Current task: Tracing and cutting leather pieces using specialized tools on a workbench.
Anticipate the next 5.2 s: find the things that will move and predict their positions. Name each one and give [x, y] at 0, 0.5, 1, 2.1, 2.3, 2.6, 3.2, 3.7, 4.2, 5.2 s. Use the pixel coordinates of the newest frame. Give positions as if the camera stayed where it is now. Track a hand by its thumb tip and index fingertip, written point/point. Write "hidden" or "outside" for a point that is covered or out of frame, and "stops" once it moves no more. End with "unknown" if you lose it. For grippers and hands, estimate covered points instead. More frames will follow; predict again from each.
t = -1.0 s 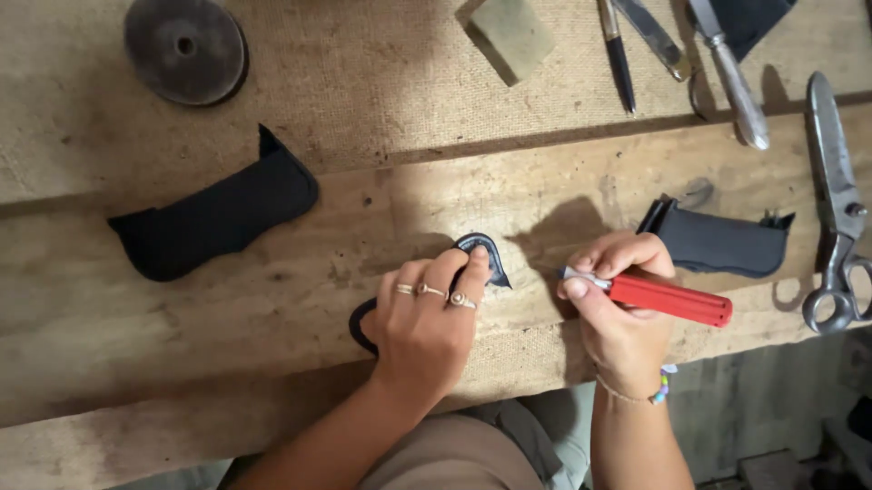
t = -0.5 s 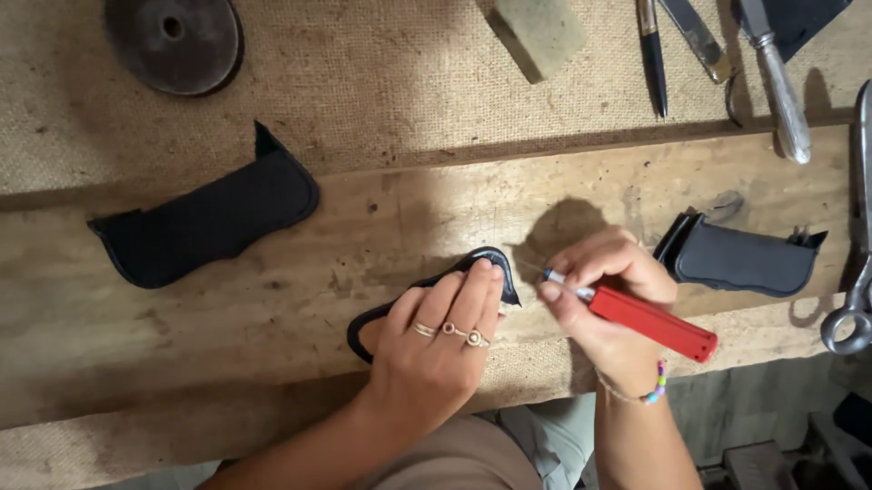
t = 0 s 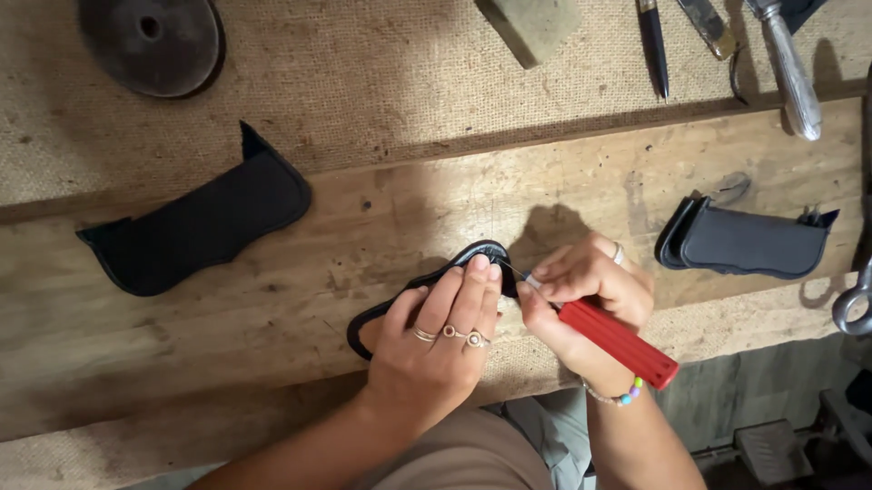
red-handled craft knife: [604, 333] [601, 336] [579, 349] [571, 380] [570, 385] [619, 375] [611, 296] [606, 303] [608, 303] [608, 317]
right hand: [520, 279]/[554, 303] [519, 280]/[549, 304] [517, 281]/[541, 314] [512, 302]/[540, 341] [515, 308]/[544, 349] [549, 301]/[571, 333] [516, 268]/[552, 286] [514, 266]/[551, 292] [522, 266]/[556, 290] [524, 270]/[555, 299]

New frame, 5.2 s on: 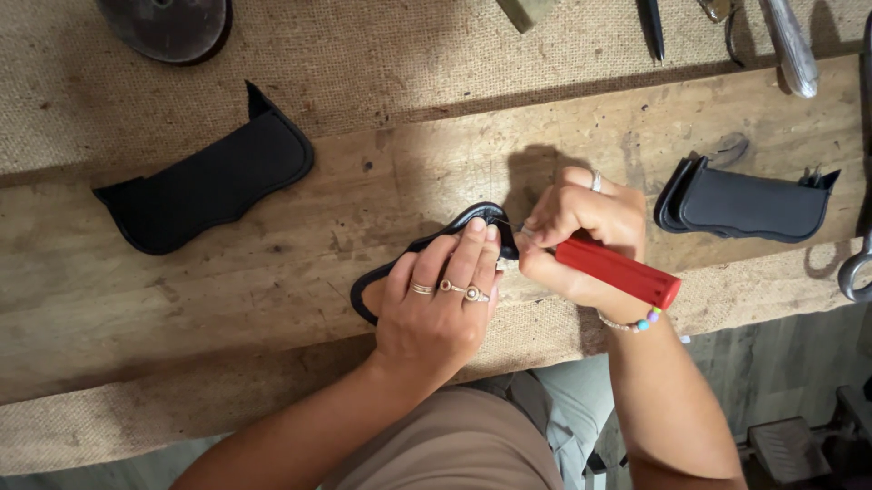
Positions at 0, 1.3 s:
red-handled craft knife: [606, 268] [527, 331]
left hand: [498, 264]/[497, 234] [486, 255]/[485, 248]
right hand: [523, 228]/[554, 253] [534, 288]/[506, 247]

